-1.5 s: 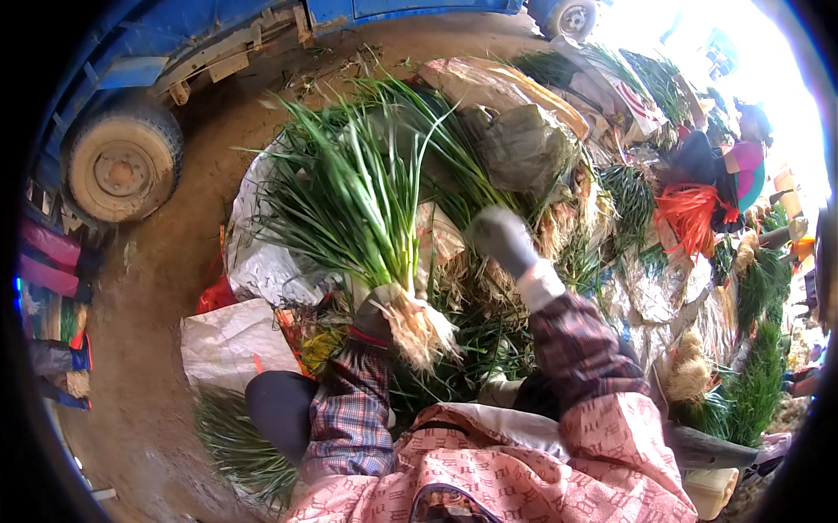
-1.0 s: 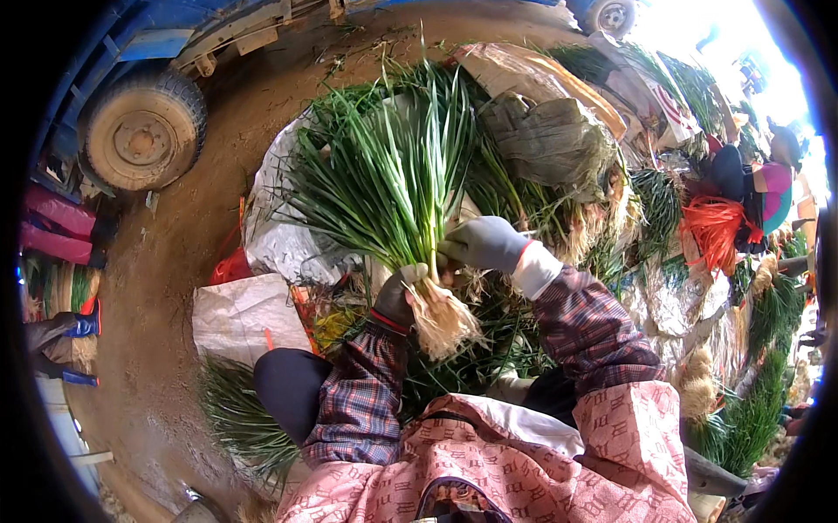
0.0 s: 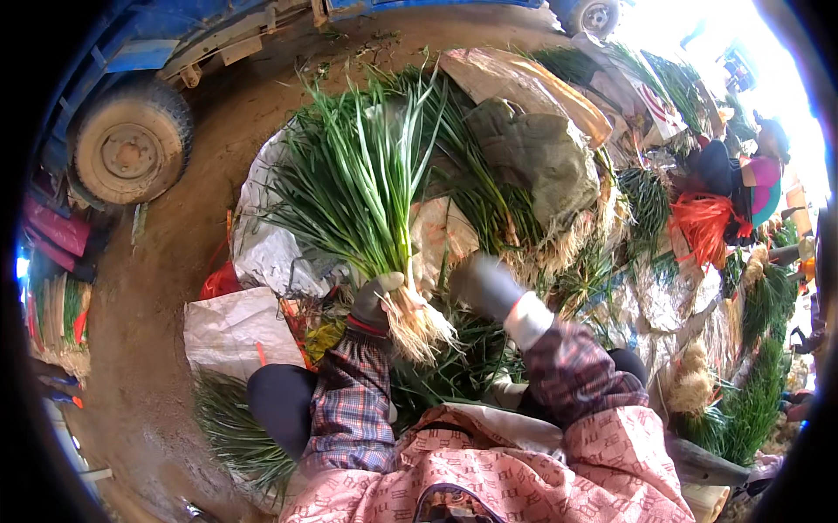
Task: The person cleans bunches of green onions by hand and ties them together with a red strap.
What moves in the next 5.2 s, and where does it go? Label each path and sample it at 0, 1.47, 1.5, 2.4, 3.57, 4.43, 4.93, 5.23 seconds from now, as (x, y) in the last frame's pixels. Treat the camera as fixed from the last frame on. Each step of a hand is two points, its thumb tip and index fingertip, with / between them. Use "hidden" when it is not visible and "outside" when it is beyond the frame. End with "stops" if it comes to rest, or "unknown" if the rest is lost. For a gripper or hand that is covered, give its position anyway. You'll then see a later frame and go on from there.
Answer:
bunch of green onions: (377, 229) (368, 245) (368, 244) (358, 236) (350, 242) (364, 264) (380, 231) (336, 257)
left hand: (397, 280)/(416, 253) (385, 295)/(411, 280) (383, 297)/(411, 278) (387, 283)/(410, 266) (360, 301)/(397, 266) (384, 318)/(411, 293) (455, 267)/(468, 272) (384, 298)/(415, 280)
right hand: (460, 248)/(466, 243) (451, 222)/(447, 225) (467, 210)/(461, 211) (448, 215)/(459, 211) (500, 198)/(505, 198) (502, 306)/(497, 279) (474, 278)/(471, 244) (477, 322)/(459, 307)

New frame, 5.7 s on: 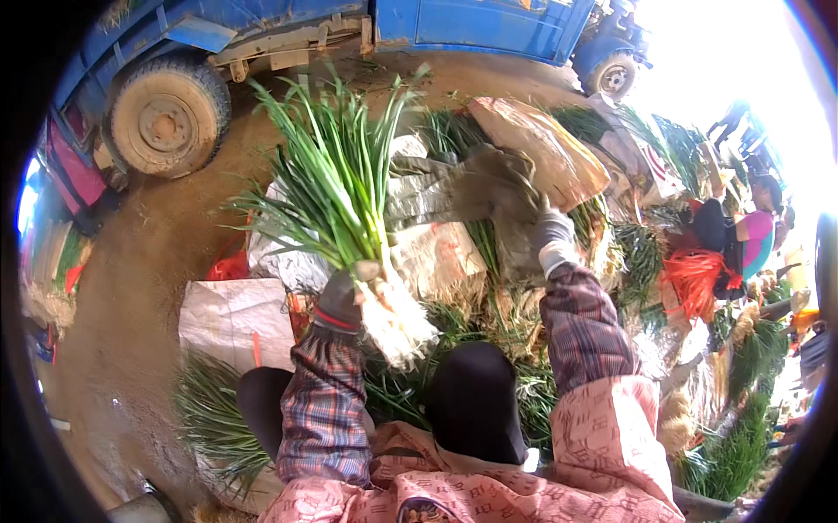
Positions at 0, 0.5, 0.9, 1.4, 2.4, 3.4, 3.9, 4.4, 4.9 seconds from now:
bunch of green onions: (351, 222) (292, 180) (365, 220) (353, 237) (358, 252) (364, 238) (361, 218) (360, 239) (362, 238)
grey-green sack: (495, 187) (386, 174) (413, 171) stops
left hand: (369, 283)/(387, 250) (308, 243)/(338, 200) (374, 261)/(389, 243) (363, 266)/(383, 247) (362, 290)/(393, 270) (385, 285)/(414, 271) (375, 262)/(396, 243) (372, 275)/(397, 268) (375, 283)/(404, 276)
right hand: (528, 220)/(546, 203) (378, 222)/(371, 192) (510, 235)/(512, 225) (478, 218)/(475, 216) (403, 246)/(401, 256) (407, 220)/(411, 231) (446, 181)/(453, 183) (410, 248)/(407, 262) (464, 281)/(462, 285)

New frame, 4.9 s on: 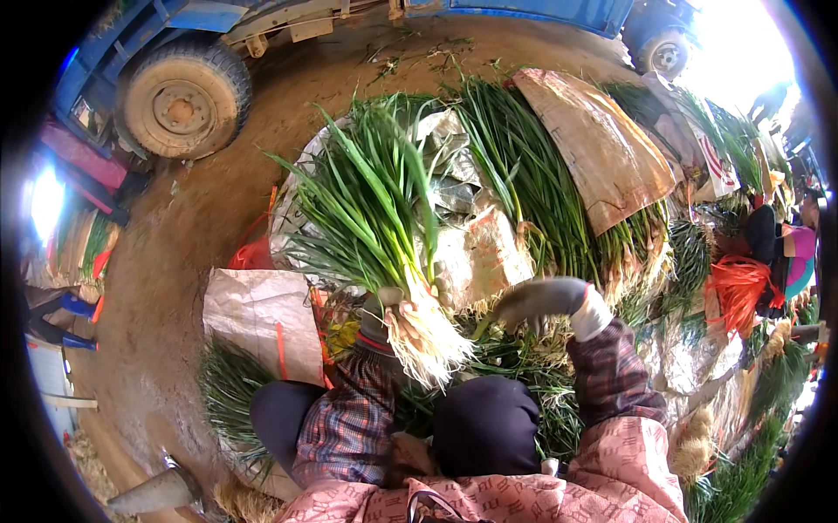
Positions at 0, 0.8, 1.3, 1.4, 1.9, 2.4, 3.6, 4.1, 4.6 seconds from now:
bunch of green onions: (385, 242) (395, 238) (401, 228) (400, 230) (400, 236) (394, 248) (403, 245) (409, 243) (410, 256)
left hand: (399, 296)/(433, 286) (410, 292)/(436, 279) (420, 280)/(443, 263) (419, 281)/(444, 263) (413, 287)/(435, 273) (419, 299)/(439, 292) (421, 307)/(446, 300) (421, 300)/(448, 291) (424, 314)/(449, 303)
right hand: (502, 296)/(500, 295) (508, 192)/(526, 193) (457, 250)/(453, 268) (463, 248)/(459, 257) (508, 224)/(526, 225) (510, 230)/(510, 235) (464, 256)/(469, 256) (530, 285)/(537, 275) (477, 274)/(484, 276)

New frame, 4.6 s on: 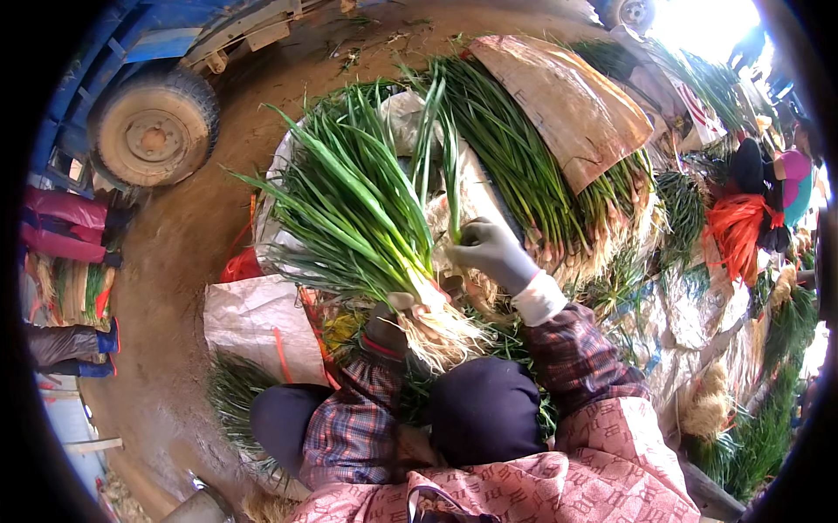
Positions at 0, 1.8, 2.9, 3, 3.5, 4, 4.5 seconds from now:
bunch of green onions: (382, 242) (374, 251) (404, 220) (406, 221) (392, 240) (394, 213) (397, 215)
left hand: (403, 298)/(430, 283) (380, 299)/(410, 288) (418, 281)/(444, 264) (414, 285)/(441, 272) (388, 298)/(433, 274) (425, 264)/(444, 256) (447, 233)/(463, 235)
right hand: (452, 250)/(462, 251) (427, 269)/(431, 262) (527, 237)/(535, 232) (510, 245)/(514, 242) (497, 223)/(490, 242) (489, 277)/(488, 285) (469, 232)/(474, 232)

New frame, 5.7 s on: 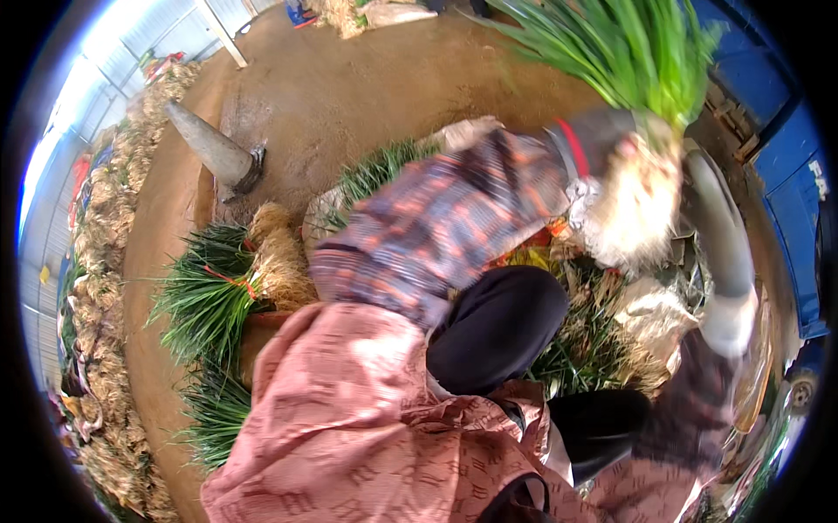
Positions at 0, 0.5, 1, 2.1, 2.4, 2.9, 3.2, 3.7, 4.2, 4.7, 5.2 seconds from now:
bunch of green onions: (648, 92) (408, 229) (408, 232) (395, 227) (394, 222) (403, 231) (403, 233) (403, 233) (415, 202) (417, 197) (422, 186)
red strap: (471, 221) (471, 221) (471, 221) (471, 221) (471, 221) (471, 221) (471, 221) (454, 230) (447, 229) (439, 229) (460, 212)
left hand: (658, 126)/(668, 145) (422, 271)/(432, 267) (422, 268)/(420, 292) (432, 277)/(422, 290) (438, 270)/(426, 281) (423, 266)/(409, 282) (309, 232)/(315, 230) (360, 299)/(359, 307) (445, 214)/(442, 224) (435, 192)/(430, 191) (448, 215)/(447, 214)
right hand: (668, 189)/(664, 173) (426, 268)/(437, 261) (434, 258)/(448, 257) (399, 253)/(411, 247) (399, 214)/(404, 221) (568, 303)/(576, 299) (477, 226)/(476, 219) (464, 223)/(471, 231) (447, 213)/(450, 224) (439, 216)/(443, 228) (455, 201)/(467, 207)

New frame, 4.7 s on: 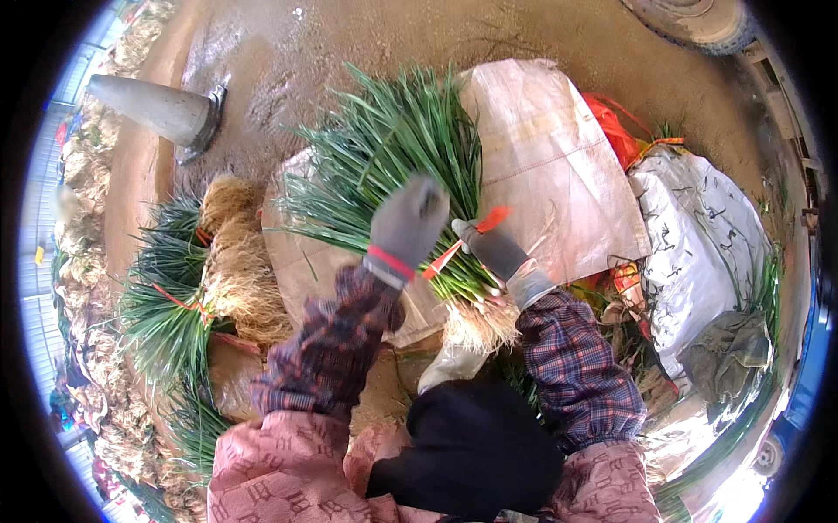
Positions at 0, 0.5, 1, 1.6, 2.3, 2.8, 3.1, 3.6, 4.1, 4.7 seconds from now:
bunch of green onions: (422, 196) (428, 186) stops
red strap: (452, 251) (489, 219) (436, 211) (486, 217) (492, 181) (502, 209) (483, 194) (478, 205) (497, 258) (486, 185)
left hand: (453, 205)/(443, 198) (469, 235)/(467, 229) (452, 232)/(456, 243) (493, 237)/(486, 236) (494, 214)/(487, 217) (493, 245)/(489, 242) (496, 200)/(481, 213) (492, 191)/(482, 211) (496, 239)/(489, 238) (511, 218)/(507, 214)
right hand: (454, 225)/(458, 238) (483, 209)/(500, 215) (513, 129)/(514, 145) (513, 177)/(523, 176) (504, 146)/(503, 154) (493, 154)/(490, 159) (494, 196)/(491, 197) (471, 213)/(477, 213) (508, 188)/(513, 188) (469, 170)/(476, 174)

